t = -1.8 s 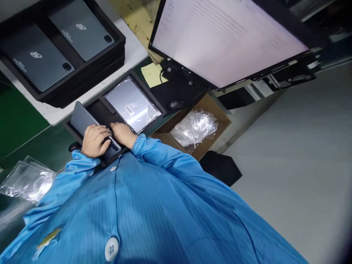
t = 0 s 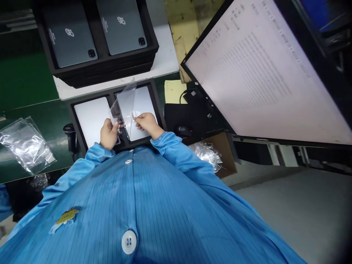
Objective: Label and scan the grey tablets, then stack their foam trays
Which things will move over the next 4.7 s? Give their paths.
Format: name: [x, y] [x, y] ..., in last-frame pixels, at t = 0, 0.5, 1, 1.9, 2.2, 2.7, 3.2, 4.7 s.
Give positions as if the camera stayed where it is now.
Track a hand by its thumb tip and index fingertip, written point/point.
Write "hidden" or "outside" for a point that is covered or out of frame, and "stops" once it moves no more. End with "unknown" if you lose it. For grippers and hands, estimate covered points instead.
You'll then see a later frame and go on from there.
grey tablet: [93, 120] [93, 120] [93, 120] [93, 120] [93, 120] [93, 120] [93, 120] [90, 133]
black foam tray with bare tablets: [113, 114] [113, 114] [113, 114] [113, 114] [113, 114] [113, 114] [113, 114] [114, 128]
clear plastic sleeve: [123, 108] [74, 124] [27, 140] [27, 143] stops
white barcode label: [135, 115] [133, 114] [132, 116] [172, 123] [167, 120] [158, 120] [171, 107] hidden
right hand: [134, 119]/[136, 122] [133, 119]/[136, 120] [131, 119]/[136, 120] [168, 125]/[172, 129] [163, 123]/[169, 127] [156, 123]/[163, 126] [168, 112]/[170, 117] [160, 125]/[159, 120]

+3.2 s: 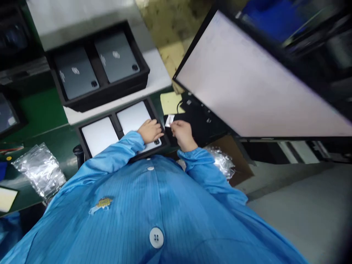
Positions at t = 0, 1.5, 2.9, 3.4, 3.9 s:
grey tablet: [100, 136] [98, 153] [62, 73] [62, 73] hidden
black foam tray with bare tablets: [118, 130] [119, 146] [99, 63] stops
black foam tray with wrapped tablets: hidden outside hidden [14, 100] [2, 102]
left hand: [163, 136]/[158, 135] [92, 170]/[91, 165] unknown
right hand: [168, 125]/[170, 129] [162, 138]/[161, 133] [155, 155]/[158, 157] [133, 165]/[136, 169] [119, 130]/[120, 111]

